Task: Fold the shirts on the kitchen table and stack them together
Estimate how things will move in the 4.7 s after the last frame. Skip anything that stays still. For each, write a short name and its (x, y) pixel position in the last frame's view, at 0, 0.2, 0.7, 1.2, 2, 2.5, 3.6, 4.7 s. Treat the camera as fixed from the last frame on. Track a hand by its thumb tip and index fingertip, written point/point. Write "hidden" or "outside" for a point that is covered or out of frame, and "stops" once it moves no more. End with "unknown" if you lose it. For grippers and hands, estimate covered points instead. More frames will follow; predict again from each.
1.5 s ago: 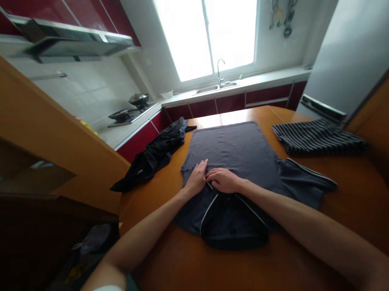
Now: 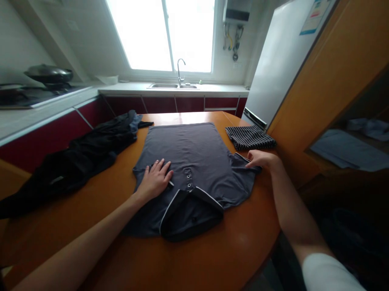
left hand: (171, 171)/(170, 163) (171, 171)/(170, 163) (171, 172)/(171, 163) (177, 173)/(178, 165) (217, 182)/(218, 183) (216, 172)/(220, 168) (210, 177)/(212, 174) (221, 192)/(229, 179)
right hand: (246, 167)/(248, 161) (247, 168)/(246, 161) (230, 156)/(226, 150) (231, 149)/(229, 150) (229, 156)/(230, 158) (229, 152)/(229, 153) (226, 152)/(223, 153) (216, 159)/(213, 151)

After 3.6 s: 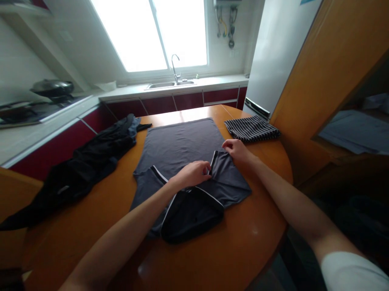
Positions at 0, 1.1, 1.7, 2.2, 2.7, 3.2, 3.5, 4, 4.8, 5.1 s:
left hand: (210, 175)/(211, 172) (221, 190)/(229, 176) (241, 215)/(249, 192) (243, 225)/(254, 207) (240, 214)/(248, 212) (165, 155)/(168, 151) (162, 174)/(164, 165) (163, 171)/(165, 163) (165, 173)/(166, 164) (173, 178)/(176, 164)
right hand: (225, 148)/(222, 149) (215, 156)/(212, 148) (216, 154)/(215, 146) (218, 154)/(216, 147) (219, 155)/(218, 146) (206, 168)/(205, 155) (213, 155)/(211, 149) (217, 152)/(220, 151) (201, 175)/(199, 159) (200, 175)/(192, 162)

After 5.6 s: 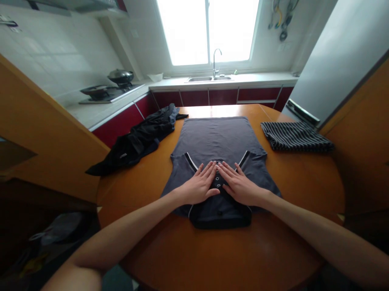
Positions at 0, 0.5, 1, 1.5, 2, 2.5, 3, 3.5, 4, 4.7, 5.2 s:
left hand: (219, 191)/(219, 167) (213, 189)/(212, 164) (212, 189)/(218, 164) (202, 231)/(212, 200) (199, 196)/(201, 196) (199, 186)/(199, 179) (182, 201)/(180, 194) (175, 194)/(170, 201) (220, 210)/(225, 185) (190, 210)/(191, 185) (181, 213)/(184, 190)
right hand: (226, 184)/(216, 167) (223, 187)/(215, 172) (226, 189)/(218, 184) (246, 226)/(229, 206) (240, 193)/(233, 190) (239, 186)/(239, 179) (266, 203)/(266, 198) (273, 196)/(276, 201) (226, 205)/(219, 181) (235, 207)/(231, 182) (267, 200)/(266, 177)

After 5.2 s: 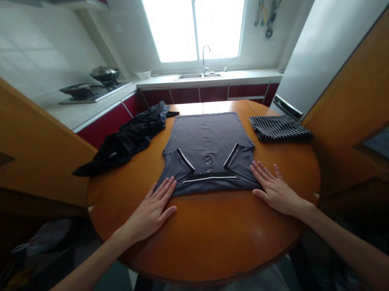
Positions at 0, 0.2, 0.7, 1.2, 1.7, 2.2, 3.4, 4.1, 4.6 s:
dark gray polo shirt: (208, 151) (209, 151) (208, 151) (208, 152) (208, 152) (208, 152) (210, 170) (210, 159) (209, 152)
left hand: (175, 206)/(176, 183) (181, 201)/(181, 177) (204, 198)/(210, 176) (202, 193)/(211, 178) (159, 201)/(173, 192) (154, 197)/(172, 192) (148, 220)/(160, 221) (156, 180)/(153, 184) (171, 152)/(168, 157)
right hand: (254, 187)/(253, 166) (265, 171)/(266, 151) (227, 194)/(219, 173) (229, 188)/(218, 176) (267, 188)/(249, 185) (271, 188)/(253, 185) (290, 210)/(275, 205) (274, 171)/(273, 176) (245, 144)/(247, 149)

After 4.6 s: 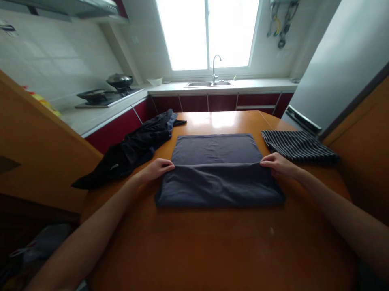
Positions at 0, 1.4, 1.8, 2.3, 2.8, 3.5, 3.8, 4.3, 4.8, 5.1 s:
left hand: (176, 168)/(173, 173) (215, 167)/(209, 170) (223, 173)/(227, 162) (194, 172)/(192, 161) (179, 164)/(175, 167) (216, 187)/(217, 169) (215, 186)/(218, 170) (208, 175)/(205, 162) (184, 163)/(184, 163) (179, 164)/(175, 166)
right hand: (259, 165)/(262, 170) (229, 165)/(229, 164) (226, 170)/(222, 159) (245, 168)/(247, 159) (258, 161)/(259, 163) (218, 186)/(217, 169) (224, 177)/(227, 163) (251, 163)/(257, 156) (245, 163)/(240, 158) (255, 160)/(255, 161)

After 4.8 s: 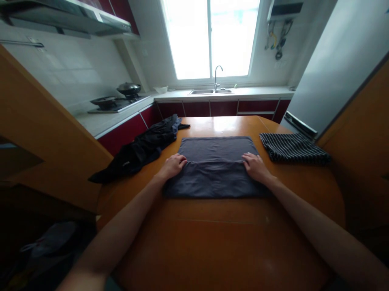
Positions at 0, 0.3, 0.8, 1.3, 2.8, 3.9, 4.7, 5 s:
dark gray polo shirt: (216, 166) (219, 166) (219, 165) (220, 165) (220, 165) (218, 165) (219, 167) (220, 187)
left hand: (188, 161)/(188, 162) (184, 162)/(179, 165) (183, 158)/(179, 161) (211, 175)/(213, 163) (182, 158)/(180, 160) (173, 196)/(178, 178) (166, 191)/(178, 185) (153, 219)/(167, 215)
right hand: (243, 162)/(240, 157) (253, 160)/(253, 161) (256, 157)/(256, 158) (229, 173)/(226, 161) (257, 155)/(257, 157) (258, 190)/(254, 172) (273, 191)/(260, 185) (291, 216)/(280, 212)

